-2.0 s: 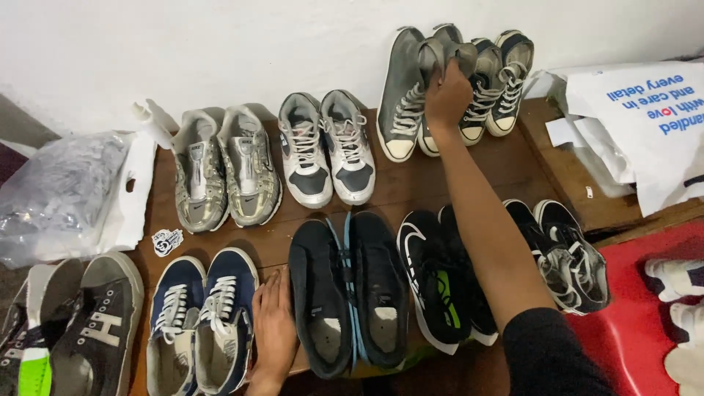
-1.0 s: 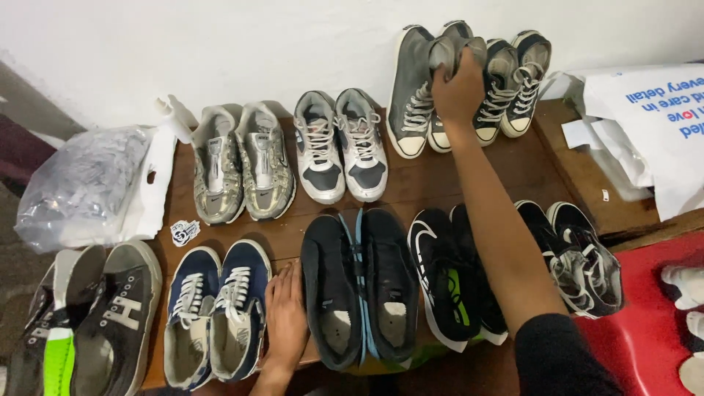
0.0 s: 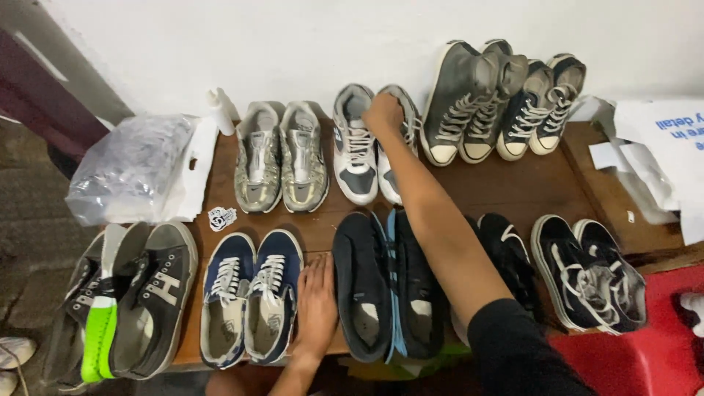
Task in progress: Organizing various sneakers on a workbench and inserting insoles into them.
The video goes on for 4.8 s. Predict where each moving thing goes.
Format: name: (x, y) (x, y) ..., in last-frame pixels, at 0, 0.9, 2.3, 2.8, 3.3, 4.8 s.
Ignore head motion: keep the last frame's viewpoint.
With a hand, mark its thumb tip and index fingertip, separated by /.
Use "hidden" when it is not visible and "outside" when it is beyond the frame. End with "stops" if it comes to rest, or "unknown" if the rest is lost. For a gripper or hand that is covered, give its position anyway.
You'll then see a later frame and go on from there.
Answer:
pair of white and grey sneakers: (374, 143) (379, 104) (376, 116) stops
pair of navy sneakers with white laces: (252, 297) (252, 297) (252, 297) (252, 297) (252, 294) (544, 179)
left hand: (328, 284)/(330, 255) (326, 283)/(328, 256) (323, 284)/(328, 258) (324, 280)/(327, 256) (297, 283)/(299, 263) (334, 286)/(333, 257)
right hand: (365, 114)/(372, 118) (375, 77)/(399, 73) (494, 293)/(516, 272) (241, 349)/(274, 333) (240, 304)/(252, 313) (576, 184)/(554, 172)

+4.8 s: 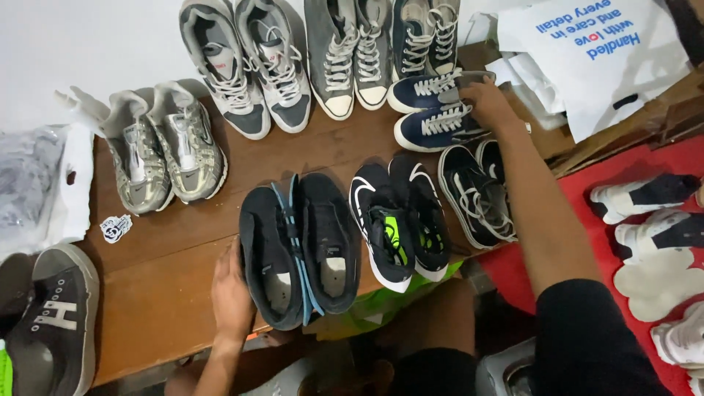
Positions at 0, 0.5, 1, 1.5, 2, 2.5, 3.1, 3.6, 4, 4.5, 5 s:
pair of navy sneakers with white laces: (445, 110) (444, 122) (445, 123) (445, 134) stops
pair of black Nike running shoes: (399, 223) (399, 223) (399, 223) (393, 221) (361, 208) (157, 297) stops
black laceless canvas shoe: (329, 242) (329, 242) (329, 242) (329, 242) (329, 242) (329, 242) (330, 263) (341, 239) (334, 274) stops
black laceless canvas shoe: (271, 257) (271, 257) (271, 257) (271, 257) (271, 257) (271, 257) (271, 257) (288, 247) (282, 258) (281, 262) (280, 266)
black and blue insole: (292, 247) (292, 247) (292, 247) (292, 247) (292, 247) (292, 247) (292, 249) (312, 234) (315, 232) (328, 199) (418, 165)
black and blue insole: (300, 245) (300, 245) (300, 245) (300, 245) (300, 245) (300, 245) (303, 253) (321, 232) (326, 232) (350, 232) hidden
left hand: (246, 266)/(238, 237) (247, 265)/(240, 237) (248, 264)/(241, 235) (312, 272)/(270, 241) (252, 305)/(219, 275) (88, 349)/(88, 327) (248, 308)/(217, 272) (285, 267)/(260, 234) (280, 272)/(254, 243) stops
right hand: (475, 108)/(454, 101) (467, 110)/(452, 110) (468, 115)/(470, 99) (394, 240)/(417, 248) (368, 236)/(393, 236) (157, 299)/(165, 298) (293, 241)/(287, 196) (356, 239)/(356, 199) (304, 215)/(321, 196) (325, 174)/(342, 168) (420, 123)/(450, 135)

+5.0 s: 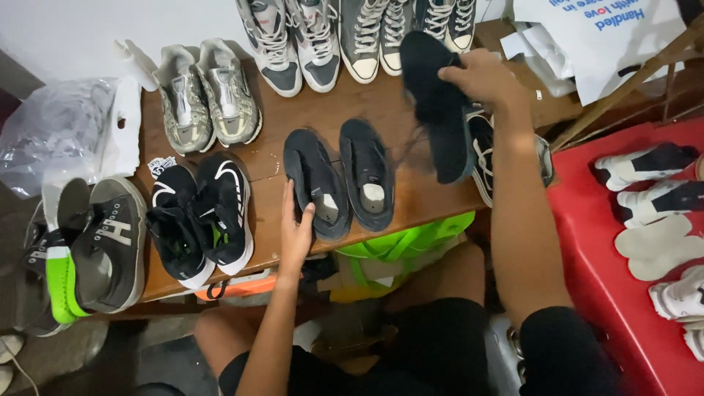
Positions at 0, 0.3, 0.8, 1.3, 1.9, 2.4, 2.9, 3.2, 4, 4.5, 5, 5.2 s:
black laceless canvas shoe: (367, 175) (367, 175) (367, 175) (347, 173) (306, 172) (311, 173) (306, 184) stops
black laceless canvas shoe: (317, 184) (316, 184) (317, 185) (301, 157) (348, 166) (350, 176) stops
black and blue insole: (438, 107) (421, 141) (413, 151) (413, 151) (413, 151) (414, 155) (375, 110) (331, 130) (313, 141) (284, 124) (295, 121) (286, 137)
black and blue insole: hidden hidden hidden hidden (408, 159) (401, 151) (366, 96) (315, 117) (301, 132) (282, 115) (292, 113) (286, 127)
black shoelace: (424, 130) (411, 156) (409, 164) (406, 179) (406, 179) (406, 179) (397, 121) (365, 130) (336, 137) (330, 139) (306, 127) (381, 145)
black shoelace: hidden hidden hidden hidden hidden hidden hidden (332, 124) (313, 136) (272, 123) (289, 117) (289, 131)
left hand: (310, 204)/(291, 181) (310, 206)/(290, 180) (299, 205)/(289, 186) (261, 211)/(252, 187) (297, 198)/(277, 174) (299, 203)/(279, 178) (316, 181)/(270, 148) (301, 145)/(286, 130) (284, 158)/(276, 155) (245, 159)/(238, 150) (264, 150)/(256, 144) (249, 162)/(243, 158)
right hand: (440, 71)/(468, 80) (423, 113)/(437, 109) (359, 170)/(323, 173) (320, 147)/(327, 153) (317, 154)/(323, 156) (397, 174)/(443, 145) (396, 151)/(409, 99) (370, 147)/(354, 96) (353, 124)/(349, 137) (367, 147)/(364, 149) (316, 155)/(313, 151) (378, 97)/(369, 101)

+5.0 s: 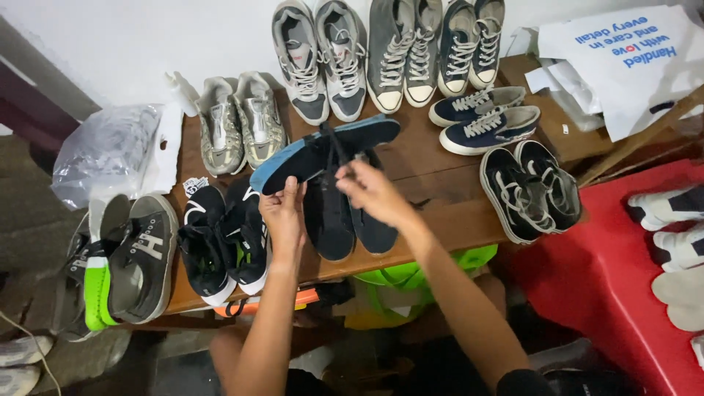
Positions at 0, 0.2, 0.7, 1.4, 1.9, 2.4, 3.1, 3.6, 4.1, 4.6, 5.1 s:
black laceless canvas shoe: (329, 213) (329, 213) (329, 213) (329, 213) (329, 213) (329, 213) (329, 213) (329, 213) (329, 213) (318, 201) (317, 196)
black and blue insole: (322, 153) (313, 166) (323, 146) (314, 156) (317, 147) (325, 151) (279, 163) (290, 161) (340, 170) (441, 169) (434, 189)
black and blue insole: (319, 142) (311, 155) (319, 134) (310, 139) (310, 128) (316, 137) (274, 146) (285, 152) (337, 188) (427, 187) (418, 181)
black shoelace: (333, 167) (402, 184) (351, 166) (403, 200) stops
black shoelace: (317, 147) (315, 159) (311, 144) (291, 156) (310, 159) (326, 152) (451, 141) (434, 180) (451, 185) stops
left hand: (291, 177)/(284, 171) (276, 187)/(271, 182) (287, 181)/(282, 175) (270, 186)/(266, 179) (280, 178)/(273, 173) (301, 179)/(294, 174) (247, 193)/(237, 189) (257, 190)/(250, 189) (313, 196)/(308, 195) (355, 249)/(319, 215) (323, 220)/(306, 192)
right hand: (339, 184)/(337, 179) (402, 131)/(393, 134) (356, 176)/(344, 165) (394, 156)/(394, 161) (320, 189)/(322, 174) (319, 175)/(333, 163) (473, 78)/(465, 96) (424, 165)/(439, 153) (369, 141)/(377, 144) (437, 129)/(451, 118) (429, 149)/(444, 136)

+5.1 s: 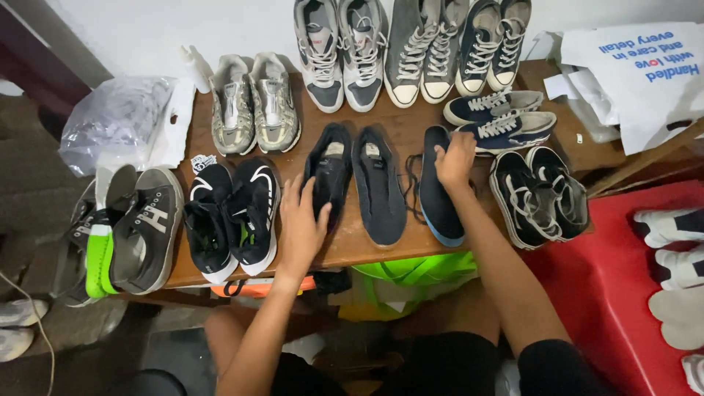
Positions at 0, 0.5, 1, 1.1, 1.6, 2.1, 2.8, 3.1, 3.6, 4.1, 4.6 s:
black laceless canvas shoe: (329, 178) (320, 185) (319, 185) (315, 188) (316, 187) (317, 187) (331, 166) (343, 146) (363, 123) (364, 114) (364, 125)
black laceless canvas shoe: (380, 185) (380, 185) (380, 185) (380, 185) (380, 185) (380, 185) (374, 179) (379, 195) (381, 196) (360, 192) (362, 198)
black and blue insole: (440, 185) (441, 139) (348, 90) (339, 97) (336, 113) (335, 118) (342, 107) (370, 99) (409, 102) (410, 94) (409, 97)
left hand: (328, 206)/(313, 177) (326, 165)/(321, 155) (324, 158)/(324, 160) (322, 162)/(323, 165) (321, 167)/(325, 162) (318, 165)/(314, 159) (334, 216)/(306, 168) (327, 199)/(319, 141) (329, 159)/(345, 114) (335, 146)/(322, 118) (347, 184)/(333, 155)
right hand: (438, 145)/(454, 133) (442, 114)/(452, 110) (367, 73)/(380, 59) (351, 83)/(365, 65) (346, 113)/(350, 99) (348, 123)/(354, 117) (380, 133)/(370, 128) (383, 144)/(374, 139) (376, 143)/(375, 139) (357, 137)/(356, 134) (412, 190)/(444, 163)

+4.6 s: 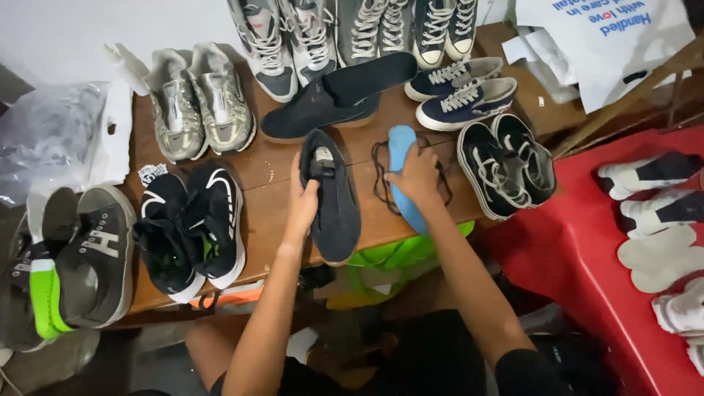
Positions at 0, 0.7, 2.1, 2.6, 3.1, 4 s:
black and blue insole: (408, 178) (371, 185) (370, 200) stops
black shoelace: (439, 174) (439, 174) (382, 60) (245, 72) (218, 115) (307, 149)
left hand: (317, 180)/(299, 149) (296, 205)/(288, 174) (321, 58)/(326, 87) (69, 54)/(75, 84) unknown
right hand: (386, 177)/(416, 145) (373, 166)/(385, 152) (443, 52)/(440, 71) (441, 86)/(445, 108) (456, 93)/(465, 115) (327, 136)/(312, 116)

